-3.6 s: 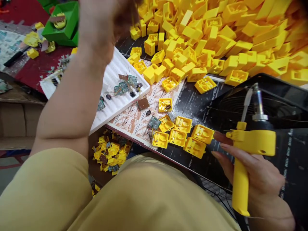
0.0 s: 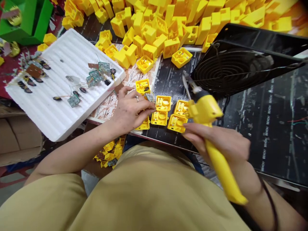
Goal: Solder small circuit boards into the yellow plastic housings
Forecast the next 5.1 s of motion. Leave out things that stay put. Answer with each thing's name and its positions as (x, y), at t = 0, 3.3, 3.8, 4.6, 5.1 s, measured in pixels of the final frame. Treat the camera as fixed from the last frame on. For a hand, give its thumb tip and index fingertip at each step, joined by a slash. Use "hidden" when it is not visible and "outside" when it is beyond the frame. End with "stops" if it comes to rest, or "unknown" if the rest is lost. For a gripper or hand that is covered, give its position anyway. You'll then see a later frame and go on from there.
yellow soldering gun: (206, 112) hidden (256, 115) (235, 113) (209, 109)
yellow plastic housing: (163, 103) (163, 103) (163, 103) (163, 100) (153, 105)
yellow plastic housing: (159, 118) (159, 118) (159, 118) (161, 119) (146, 119)
yellow plastic housing: (143, 86) (147, 66) (167, 86) (202, 121) (189, 120)
small wired circuit board: (150, 98) (143, 91) stops
left hand: (154, 109)/(153, 109) (142, 57)/(140, 71) (125, 79)/(118, 82) (170, 136)/(178, 103) (158, 119)/(163, 94)

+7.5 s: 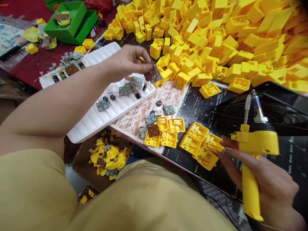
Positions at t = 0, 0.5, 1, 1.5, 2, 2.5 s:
yellow soldering gun: (257, 142) (288, 137) hidden outside outside outside
small wired circuit board: (153, 75) (207, 110) outside (297, 187) (273, 186) (254, 184)
small wired circuit board: hidden hidden (200, 97) (233, 152) hidden hidden
left hand: (159, 73)/(152, 72) (218, 107)/(206, 110) (203, 91)/(207, 98) (244, 146)/(239, 149) (226, 158)/(232, 152) (238, 170)/(234, 171)
right hand: (219, 151)/(228, 141) (207, 140)/(222, 138) (294, 189)/outside (250, 183)/(306, 198) (266, 180)/outside (254, 179)/(302, 193)

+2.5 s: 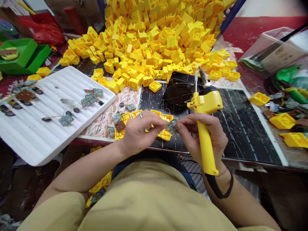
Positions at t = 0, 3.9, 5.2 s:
yellow soldering gun: (207, 103) hidden (265, 111)
small wired circuit board: (172, 126) hidden (212, 126)
left hand: (166, 124)/(167, 126) (150, 111)/(150, 113) (150, 111)/(148, 112)

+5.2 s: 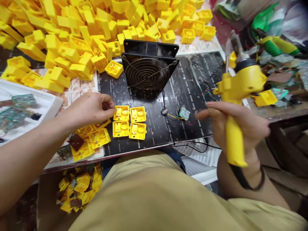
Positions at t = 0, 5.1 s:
left hand: (112, 110)/(110, 113) (113, 131)/(112, 134)

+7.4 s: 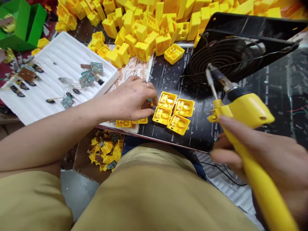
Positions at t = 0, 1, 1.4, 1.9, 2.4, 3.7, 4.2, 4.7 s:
yellow soldering gun: hidden (185, 89) (186, 83) (198, 99) (214, 119) (206, 117) (221, 116) (225, 115)
yellow plastic housing: (184, 107) (170, 106) (169, 103) (169, 106) stops
yellow plastic housing: (179, 124) (164, 121) (166, 122) stops
small wired circuit board: (97, 67) (95, 70) (109, 64) hidden hidden hidden hidden (152, 101)
left hand: (152, 111)/(153, 108) (94, 60)/(94, 61) (112, 36)/(118, 47) (158, 100)/(160, 102) (162, 98)/(161, 99) (162, 97)/(161, 98) (163, 97)/(162, 99) (160, 71)/(157, 74)

